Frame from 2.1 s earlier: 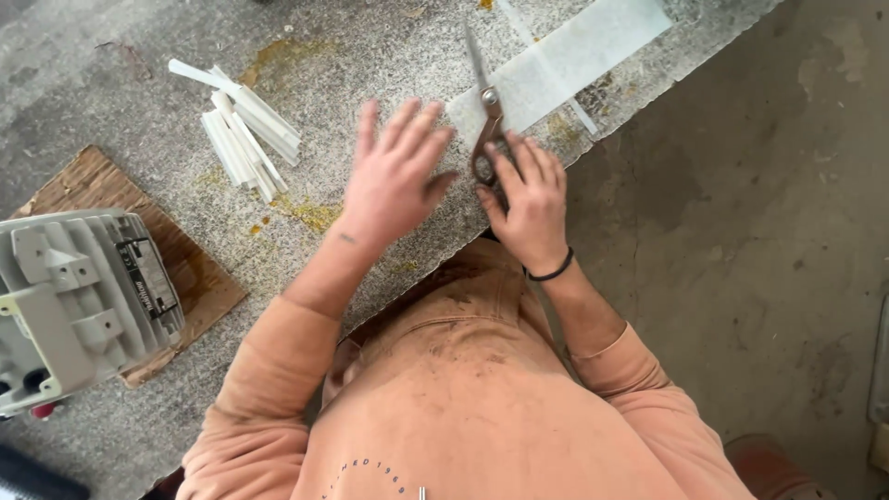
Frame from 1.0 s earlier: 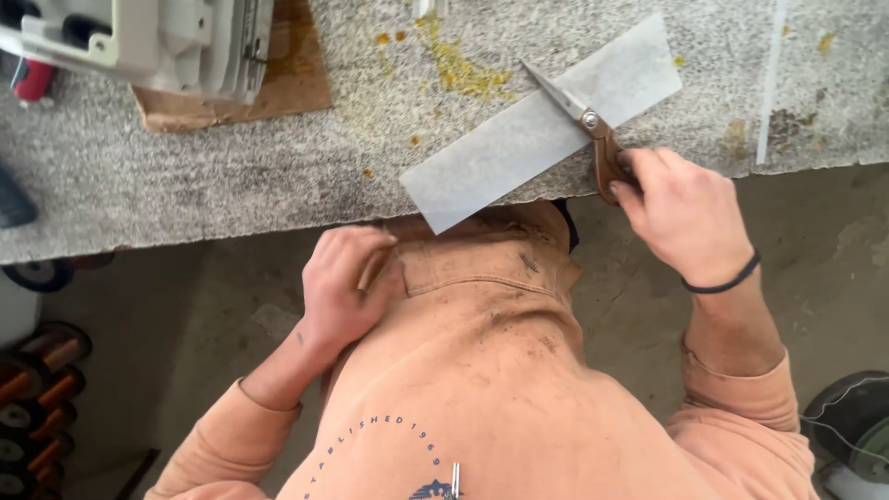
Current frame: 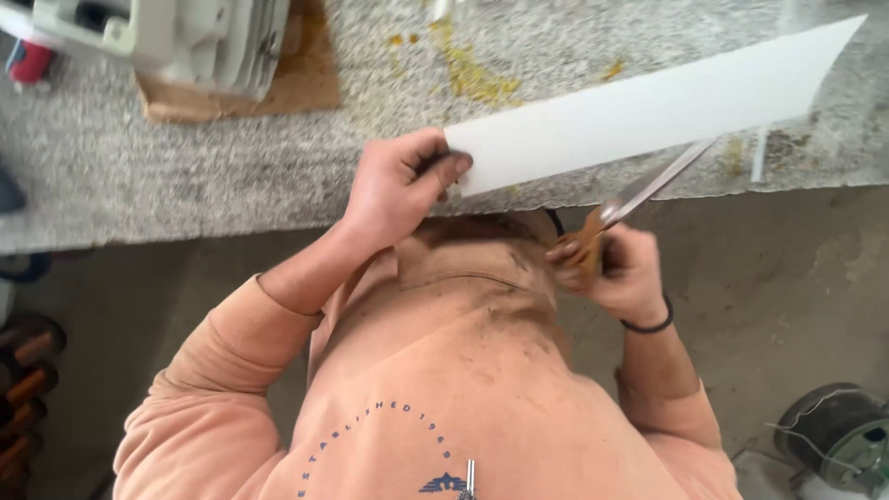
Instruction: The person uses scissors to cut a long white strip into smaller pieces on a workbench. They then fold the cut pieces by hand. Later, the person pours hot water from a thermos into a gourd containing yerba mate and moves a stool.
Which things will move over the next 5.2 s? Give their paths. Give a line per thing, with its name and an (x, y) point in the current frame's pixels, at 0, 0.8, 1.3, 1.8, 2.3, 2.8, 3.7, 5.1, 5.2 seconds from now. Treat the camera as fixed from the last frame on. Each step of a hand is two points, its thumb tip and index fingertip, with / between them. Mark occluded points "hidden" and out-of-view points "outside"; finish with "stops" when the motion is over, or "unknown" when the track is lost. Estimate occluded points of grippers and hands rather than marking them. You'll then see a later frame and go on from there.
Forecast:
brown-handled scissors: (611, 217) (512, 220) (501, 211) stops
long wide white strip: (646, 111) (677, 98) (615, 100) (613, 105) (609, 101) (607, 104) (611, 105) (618, 101) (619, 101)
left hand: (464, 167)/(466, 161) (501, 128)/(488, 137) (503, 130)/(487, 140) (502, 131)/(485, 142) (499, 132)/(481, 145) (498, 135)/(484, 146) (501, 134)/(492, 142) (502, 155)/(490, 167) (503, 158)/(491, 170)
right hand: (577, 286)/(582, 246) (492, 286)/(504, 250) (492, 274)/(497, 241) (491, 276)/(498, 244) (492, 278)/(497, 244) (492, 279)/(498, 248) (489, 271)/(501, 250) stops

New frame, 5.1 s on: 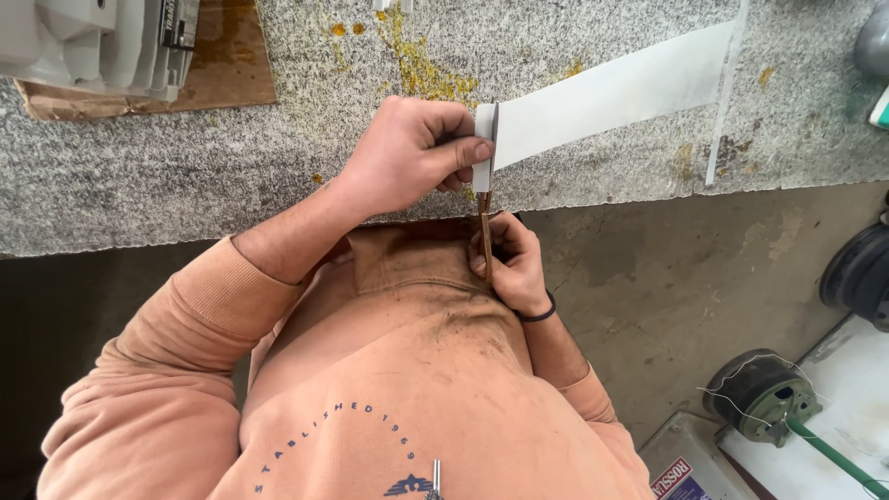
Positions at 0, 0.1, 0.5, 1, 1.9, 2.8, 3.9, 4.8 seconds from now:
brown-handled scissors: (485, 201) (484, 200) (485, 202) (555, 187) (488, 210) (489, 207) (487, 206) (494, 209)
long wide white strip: (611, 92) (612, 92) (611, 100) (611, 100) (612, 107) (610, 108) (610, 103) (620, 115)
small white cut piece: (482, 142) (482, 142) (486, 155) hidden hidden (423, 92) stops
left hand: (489, 144)/(475, 156) (489, 147)/(476, 159) (489, 156)/(472, 168) (476, 140)/(422, 97) (497, 110)/(488, 106) (492, 131)/(487, 137) (492, 140)/(485, 147) (496, 170)/(486, 179)
right hand: (471, 257)/(480, 240) (471, 257)/(480, 240) (472, 252)/(481, 238) (542, 267)/(532, 228) (481, 276)/(487, 244) (481, 272)/(484, 245) (476, 267)/(485, 248) (482, 258)/(489, 242)

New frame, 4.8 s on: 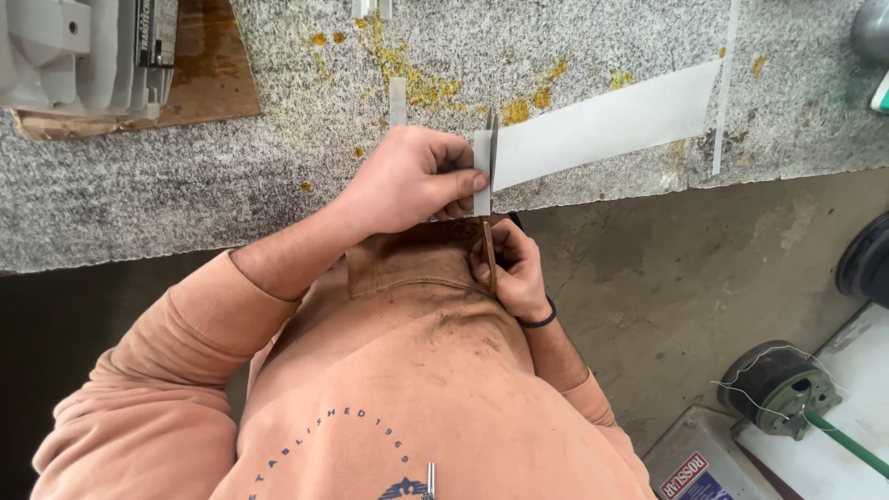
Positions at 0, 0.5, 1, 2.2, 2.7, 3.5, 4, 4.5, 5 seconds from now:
brown-handled scissors: (488, 215) (638, 119) (693, 13) hidden hidden hidden hidden hidden hidden
small white cut piece: (482, 172) (410, 146) (411, 187) (460, 255) (475, 277) (453, 259) (448, 270) (444, 280) (520, 254)
left hand: (483, 178)/(474, 187) (418, 163)/(412, 157) (416, 194)/(424, 177) (458, 264)/(466, 241) (458, 268)/(463, 258) (448, 264)/(448, 251) (414, 282)/(407, 281) (408, 290)/(392, 283) (485, 288)/(486, 265)
right hand: (476, 265)/(483, 248) (624, 195)/(570, 167) (678, 68)/(703, 60) (471, 263)/(485, 247) (474, 273)/(492, 270) (461, 266)/(473, 252) (448, 292)/(455, 283) (463, 282)/(472, 265) (519, 266)/(517, 250)

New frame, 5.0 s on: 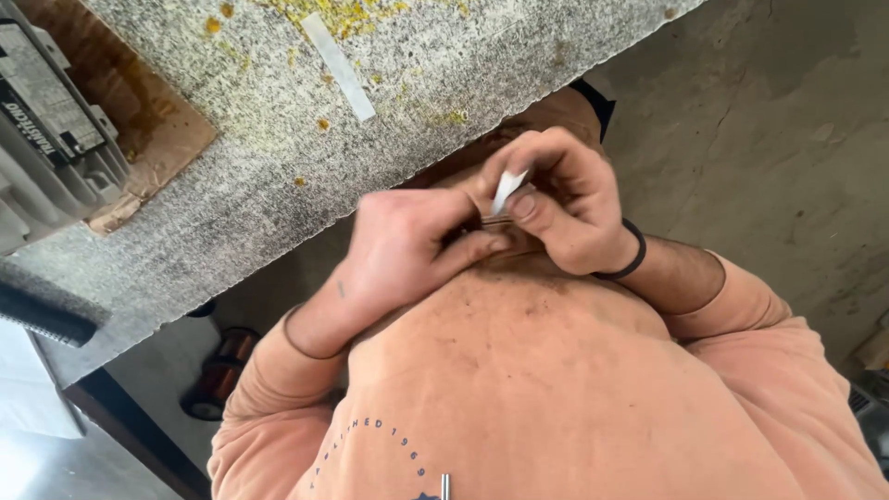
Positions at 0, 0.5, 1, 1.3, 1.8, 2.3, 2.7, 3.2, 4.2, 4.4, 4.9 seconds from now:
small white cut piece: (338, 67) (338, 67) (338, 67) (338, 67) (338, 67) (338, 67) (338, 67) (338, 67) (419, 161) (408, 172) (428, 200)
small white cut piece: (507, 190) (462, 207) (452, 207) (454, 210) (443, 225) (444, 208) (432, 212) (421, 213) hidden hidden hidden
left hand: (495, 240)/(482, 214) (452, 226)/(449, 196) (444, 222)/(435, 202) (441, 219)/(433, 206) (414, 236)/(410, 225) (405, 230)/(391, 222) (412, 231)/(411, 204) (385, 229)/(389, 208) (401, 179)/(398, 151) (400, 182)/(397, 157) (392, 206)/(394, 195)
right hand: (509, 206)/(504, 185) (478, 210)/(476, 189) (470, 203)/(465, 188) (470, 205)/(471, 192) (474, 218)/(472, 206) (473, 218)/(497, 189) (448, 213)/(447, 197) (452, 206)/(439, 193) (431, 166)/(433, 147) (429, 175)/(421, 153) (443, 188)/(440, 180)

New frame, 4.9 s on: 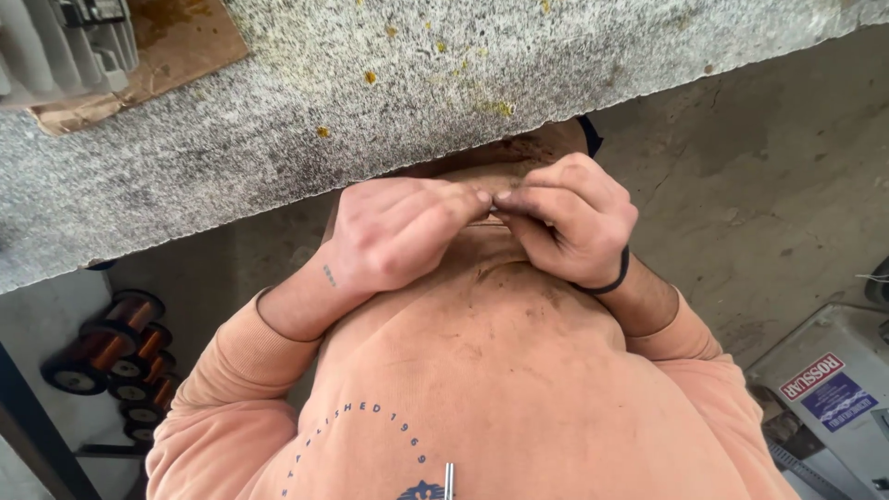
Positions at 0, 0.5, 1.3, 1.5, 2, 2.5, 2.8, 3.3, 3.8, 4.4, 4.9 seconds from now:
small white cut piece: (493, 208) (505, 251) (487, 264) (483, 267) (535, 199) (498, 212) (491, 208) (497, 198) (498, 197) (500, 208) (513, 203)
left hand: (465, 207)/(477, 199) (469, 232)/(467, 238) (452, 254)/(460, 245) (443, 277)/(438, 271) (495, 223)/(464, 220) (510, 231)/(505, 178) (484, 224)/(486, 193) (497, 217)/(489, 186) (487, 209)/(485, 184) (462, 204)/(469, 192) (474, 217)/(477, 196)
right hand: (503, 198)/(512, 193) (531, 240)/(545, 242) (502, 243)/(500, 234) (501, 261)/(510, 251) (543, 224)/(549, 188) (509, 230)/(517, 198) (509, 212)/(519, 191) (506, 201)/(513, 182) (509, 198)/(516, 184) (524, 209)/(538, 199) (536, 215)/(558, 193)

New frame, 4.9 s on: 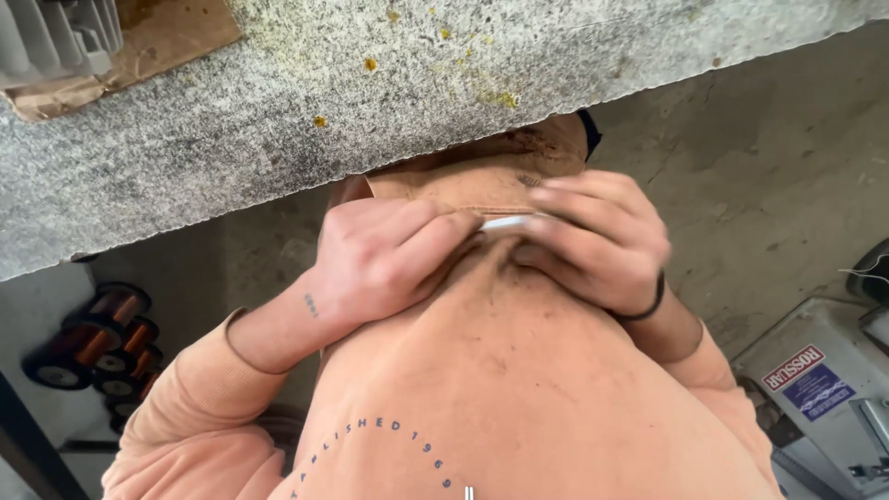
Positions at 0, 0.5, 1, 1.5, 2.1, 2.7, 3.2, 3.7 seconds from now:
small white cut piece: (503, 224) (493, 228) (511, 232) (517, 239) (496, 241) hidden hidden hidden
left hand: (462, 239)/(466, 218) (459, 238)/(477, 216) (485, 250)/(500, 213) (474, 245)/(483, 229) (441, 248)/(458, 230) outside outside (307, 150)/(287, 130)
right hand: (526, 235)/(548, 214) (497, 228)/(515, 214) (515, 228)/(531, 214) (527, 234)/(549, 222) (516, 238)/(543, 230) (561, 224)/(574, 217) (620, 231)/(632, 220) (682, 242)/(688, 227)

